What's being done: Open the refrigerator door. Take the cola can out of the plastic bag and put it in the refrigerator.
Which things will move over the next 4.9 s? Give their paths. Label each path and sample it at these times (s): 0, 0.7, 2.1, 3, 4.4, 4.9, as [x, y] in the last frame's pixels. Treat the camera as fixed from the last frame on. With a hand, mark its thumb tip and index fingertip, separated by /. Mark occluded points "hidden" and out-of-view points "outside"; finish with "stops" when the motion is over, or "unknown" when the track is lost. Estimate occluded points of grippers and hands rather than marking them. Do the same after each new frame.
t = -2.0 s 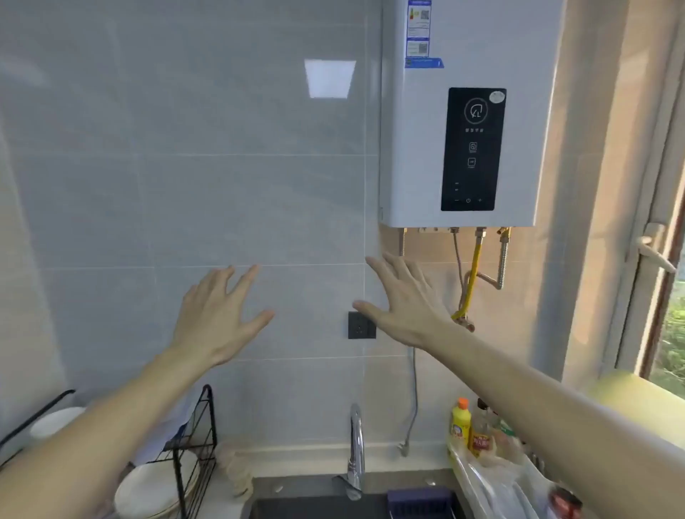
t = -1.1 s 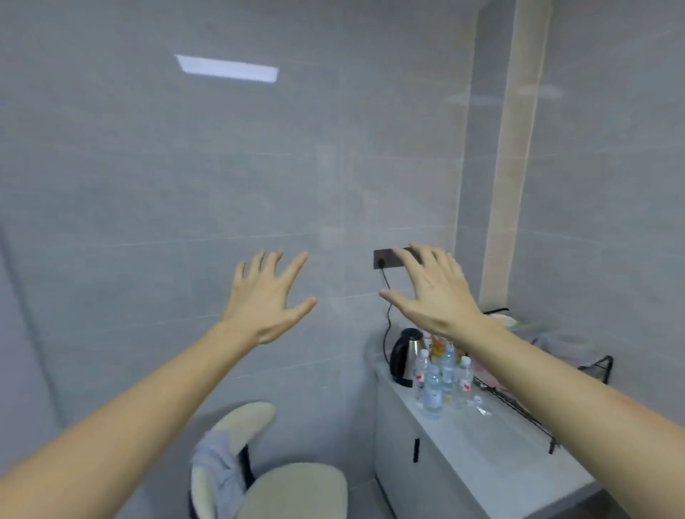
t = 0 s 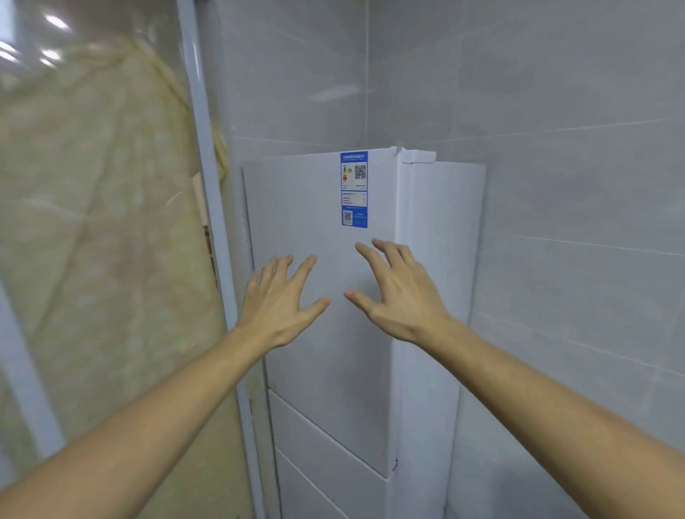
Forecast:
white refrigerator door: [326, 310] [326, 310] [232, 314] [245, 516] [327, 494] hidden
left hand: [328, 295]/[311, 253] [240, 277]/[232, 258] [182, 359]/[155, 327] outside [109, 433]/[130, 387] outside
right hand: [349, 287]/[363, 241] [243, 260]/[241, 237] [157, 301]/[146, 287] [132, 497]/[140, 398] [65, 366]/[114, 321] outside

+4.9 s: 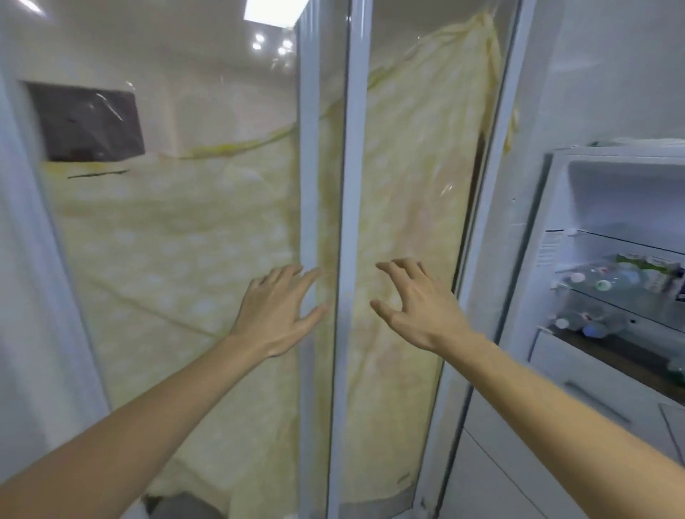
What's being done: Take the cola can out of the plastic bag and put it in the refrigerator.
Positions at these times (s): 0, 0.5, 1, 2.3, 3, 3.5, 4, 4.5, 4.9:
left hand: [324, 307]/[314, 275] [116, 339]/[91, 311] outside outside outside outside outside outside outside
right hand: [372, 296]/[380, 262] [163, 320]/[161, 288] outside outside outside outside outside outside outside

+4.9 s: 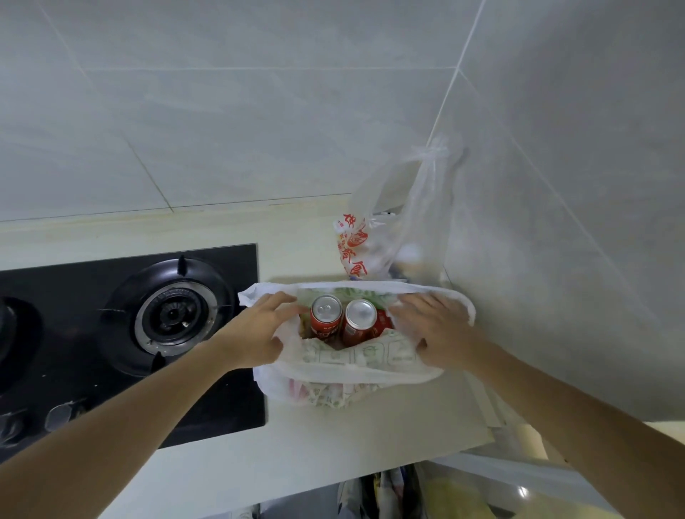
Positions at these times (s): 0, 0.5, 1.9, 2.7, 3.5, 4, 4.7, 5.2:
white plastic bag with green print: [351, 351] [351, 359] [345, 364] stops
red cola can: [325, 318] [325, 318] [326, 317] [344, 294] hidden hidden hidden hidden
red cola can: [359, 322] [359, 322] [359, 323] [421, 312] hidden hidden hidden hidden
left hand: [276, 340]/[305, 306] [292, 373]/[276, 361] [332, 341]/[329, 296] [361, 338]/[355, 274] unknown
right hand: [418, 340]/[390, 309] [392, 342]/[417, 347] [358, 350]/[360, 304] [395, 343]/[416, 296] unknown

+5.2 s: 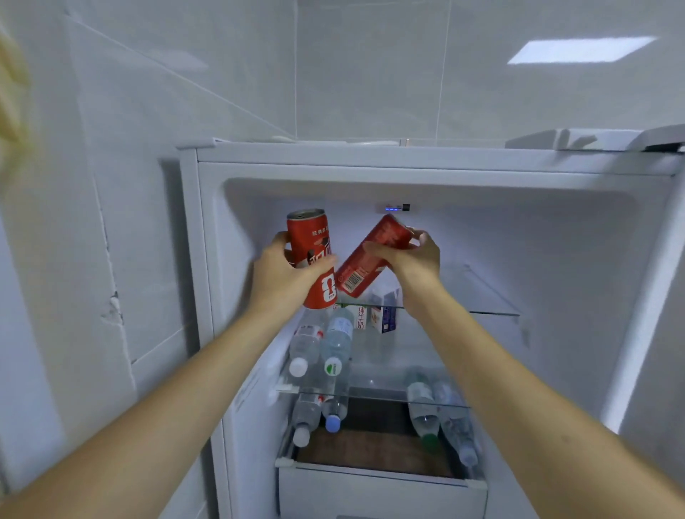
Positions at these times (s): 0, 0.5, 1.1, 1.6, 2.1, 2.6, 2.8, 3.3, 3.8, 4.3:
red cola can: [312, 259] [316, 245] [324, 231] stops
red cola can: [372, 256] [351, 247] [348, 235] [350, 239] [353, 234] stops
left hand: [335, 259]/[310, 239] [333, 243]/[311, 233] [336, 230]/[309, 219] [338, 230]/[309, 224] [345, 258]/[324, 240] [229, 480]/[196, 400] unknown
right hand: [365, 245]/[397, 232] [338, 242]/[348, 228] [336, 227]/[354, 225] [340, 229]/[354, 226] [343, 272]/[364, 259] [283, 444]/[287, 387] unknown

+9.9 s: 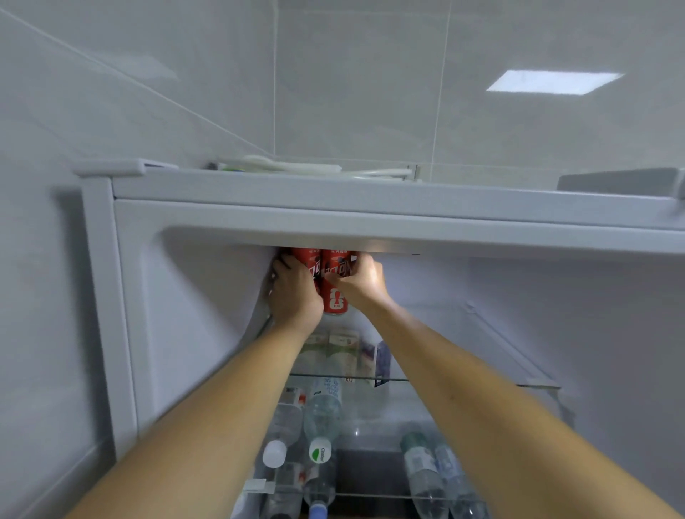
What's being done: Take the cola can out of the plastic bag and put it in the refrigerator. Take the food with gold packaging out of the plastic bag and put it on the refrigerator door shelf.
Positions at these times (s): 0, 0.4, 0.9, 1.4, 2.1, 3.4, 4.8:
left hand: [314, 285]/[285, 262] [315, 303]/[294, 282] [286, 458]/[270, 383] unknown
right hand: [326, 275]/[340, 265] [339, 303]/[360, 286] [327, 430]/[337, 386] unknown

